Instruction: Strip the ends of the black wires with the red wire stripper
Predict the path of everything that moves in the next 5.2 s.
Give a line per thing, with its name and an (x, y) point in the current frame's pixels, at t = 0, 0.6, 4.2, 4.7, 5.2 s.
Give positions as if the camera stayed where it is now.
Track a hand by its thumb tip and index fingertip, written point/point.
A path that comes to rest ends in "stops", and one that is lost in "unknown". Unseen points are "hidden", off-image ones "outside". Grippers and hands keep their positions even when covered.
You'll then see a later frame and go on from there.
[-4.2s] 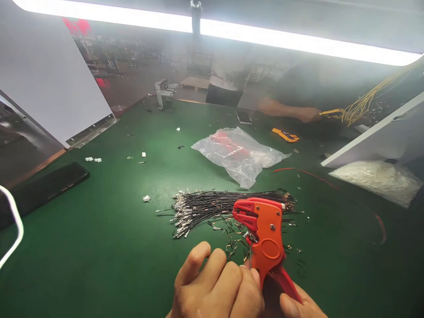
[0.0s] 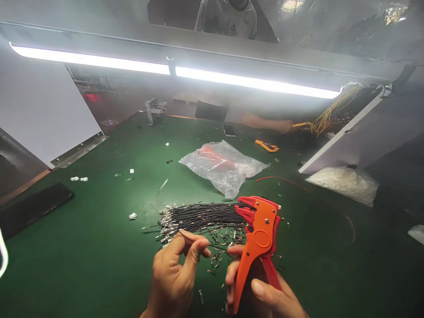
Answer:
red wire stripper: (260, 240) (267, 254) hidden (238, 268) (242, 268)
black wire with metal terminal: (199, 240) (148, 235) (148, 220) (153, 221) (153, 224)
left hand: (203, 238)/(205, 248) (194, 224)/(193, 231) (193, 237)/(199, 248) (192, 242)/(198, 254) (195, 248)/(197, 259)
right hand: (256, 285)/(235, 251) (251, 317)/(230, 254) unknown

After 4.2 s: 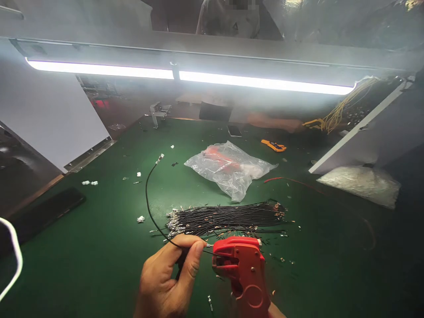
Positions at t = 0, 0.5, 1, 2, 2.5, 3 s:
red wire stripper: hidden (248, 274) (253, 275) (251, 278) (257, 279) (258, 278)
black wire with metal terminal: (156, 225) (161, 226) (161, 229) (163, 224) (168, 226) (187, 237)
left hand: (201, 243)/(207, 255) (200, 247)/(207, 260) (204, 254)/(206, 265) (200, 248)/(205, 265) (201, 246)/(205, 268) (222, 253)/(214, 266)

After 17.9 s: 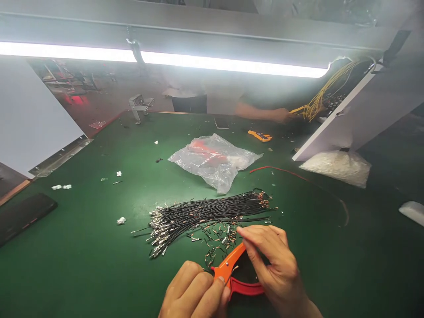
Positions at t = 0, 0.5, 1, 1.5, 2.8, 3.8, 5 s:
red wire stripper: (231, 274) (219, 286) (254, 235) (247, 236) (244, 257) (238, 266) (229, 268)
black wire with metal terminal: (212, 263) (195, 251) (194, 262) hidden outside (204, 301) (203, 299)
left hand: (216, 280)/(221, 291) (190, 259)/(198, 271) (187, 271)/(194, 293) (221, 297)/(220, 309) (184, 282)/outside (186, 303)/outside (197, 299)/outside
right hand: (248, 241)/(237, 235) (243, 312)/(227, 253) (274, 267)/(261, 229) (255, 277)/(241, 277) outside/(229, 302) outside/(218, 295) (234, 317)/outside

